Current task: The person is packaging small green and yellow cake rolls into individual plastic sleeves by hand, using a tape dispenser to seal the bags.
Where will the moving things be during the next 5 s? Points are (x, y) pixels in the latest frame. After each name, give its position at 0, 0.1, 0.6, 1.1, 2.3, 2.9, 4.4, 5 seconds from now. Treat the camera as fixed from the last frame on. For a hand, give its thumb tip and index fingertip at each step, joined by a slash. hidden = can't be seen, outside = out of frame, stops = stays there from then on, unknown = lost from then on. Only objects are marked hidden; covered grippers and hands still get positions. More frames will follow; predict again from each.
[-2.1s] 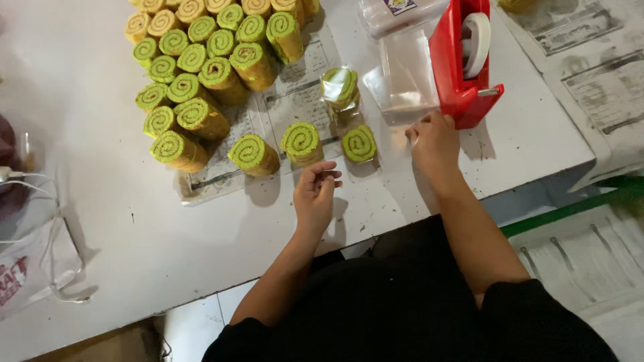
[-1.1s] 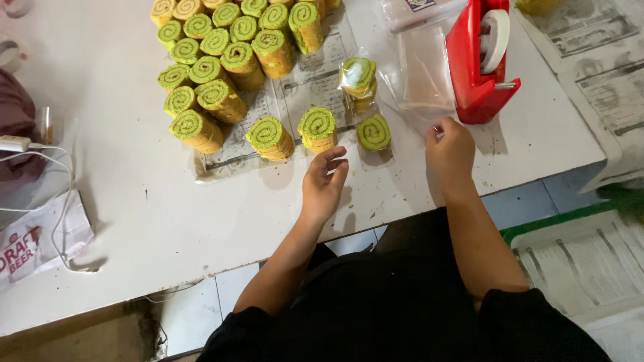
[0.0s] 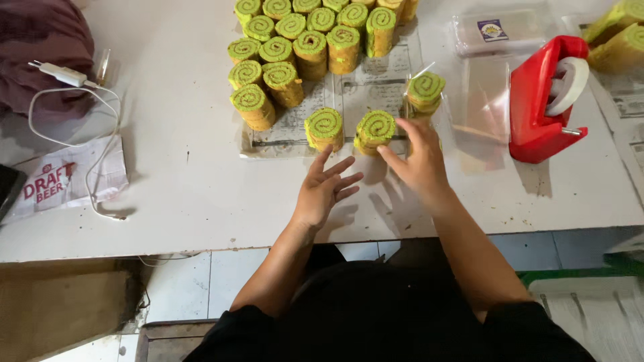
green spiral cake slice: (376, 127) (377, 125) (404, 129) (403, 163) (405, 181) (402, 179) (398, 168) (402, 171)
clear plastic sleeve: (340, 175) (340, 176) (351, 164) (398, 155) (409, 184) (408, 180) (400, 166) (405, 169)
left hand: (337, 179)/(330, 147) (335, 184)/(326, 149) (344, 168)/(346, 134) (383, 170)/(395, 135) (394, 186)/(411, 156) (389, 182)/(407, 158) (394, 165)/(400, 142) (397, 172)/(403, 143)
right hand: (381, 146)/(396, 120) (380, 150)/(389, 105) (394, 149)/(424, 110) (395, 179)/(433, 149) (457, 157)/(471, 144) (439, 168)/(427, 165) (414, 200)/(418, 195) (419, 178)/(428, 186)

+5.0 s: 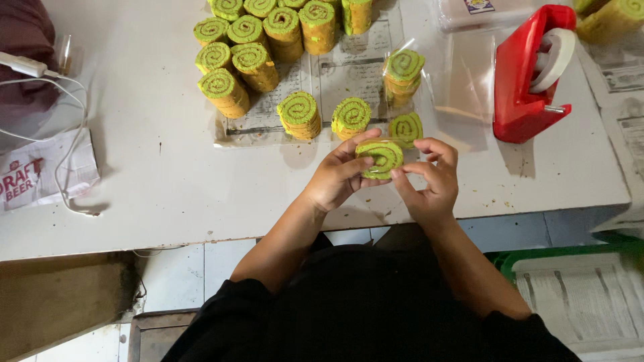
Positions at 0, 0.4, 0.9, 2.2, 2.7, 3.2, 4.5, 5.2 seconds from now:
green spiral cake slice: (379, 159) (385, 161) (402, 159) (493, 149) (503, 135) (487, 132) (449, 133) (409, 128)
clear plastic sleeve: (381, 157) (386, 157) (404, 157) (496, 145) (506, 131) (489, 127) (450, 126) (410, 125)
left hand: (372, 160)/(379, 129) (374, 161)/(386, 134) (378, 152)/(391, 128) (489, 145)/(480, 146) (499, 134)/(488, 136) (484, 130)/(472, 131) (441, 140)/(431, 133) (406, 134)/(396, 123)
right hand: (392, 167)/(401, 175) (395, 164)/(406, 168) (407, 163)/(431, 147) (490, 158)/(497, 150) (528, 133)/(544, 128) (553, 100)/(554, 104) (451, 134)/(467, 145) (419, 138)/(425, 131)

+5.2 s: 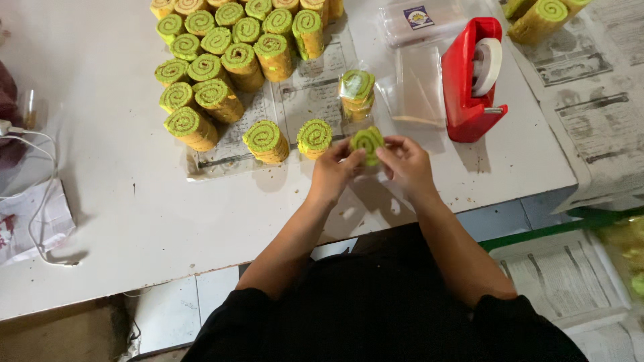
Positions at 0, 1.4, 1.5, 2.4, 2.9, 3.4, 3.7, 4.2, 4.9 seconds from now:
green spiral cake slice: (314, 136) (314, 136) (314, 136) (313, 136) (310, 153) (317, 159) (327, 170) (331, 169) (322, 161)
clear plastic sleeve: (419, 87) (305, 138) (308, 142) (264, 160) (299, 166) (318, 168) (332, 182) (336, 183) (323, 163)
left hand: (365, 150)/(357, 140) (310, 154)/(305, 151) (305, 154)/(300, 153) (260, 170)/(255, 137) (287, 170)/(289, 136) (304, 171)/(304, 138) (314, 179)/(320, 147) (323, 169)/(326, 147) (313, 165)/(312, 138)
right hand: (379, 152)/(385, 144) (318, 165)/(316, 148) (322, 159)/(321, 143) (319, 157)/(305, 113) (305, 175)/(316, 122) (313, 180)/(329, 117) (337, 140)/(334, 130) (352, 168)/(335, 166) (350, 186)/(351, 162)

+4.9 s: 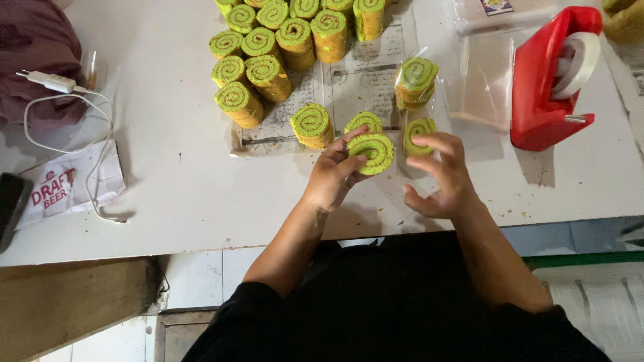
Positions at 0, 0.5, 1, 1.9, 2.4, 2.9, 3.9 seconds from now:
green spiral cake slice: (370, 154) (374, 152) (405, 147) (495, 140) (496, 138) (494, 135) (432, 143)
clear plastic sleeve: (371, 156) (377, 150) (404, 145) (492, 138) (493, 137) (491, 131) (430, 138)
left hand: (363, 157)/(364, 128) (367, 159)/(370, 127) (372, 144)/(397, 120) (495, 143)/(490, 134) (496, 141)/(488, 127) (487, 146)/(482, 131) (435, 147)/(427, 134)
right hand: (401, 185)/(408, 161) (393, 160)/(402, 164) (420, 151)/(436, 150) (599, 119)/(592, 117) (565, 137)/(562, 147) (501, 147)/(511, 153) (468, 135)/(472, 132)

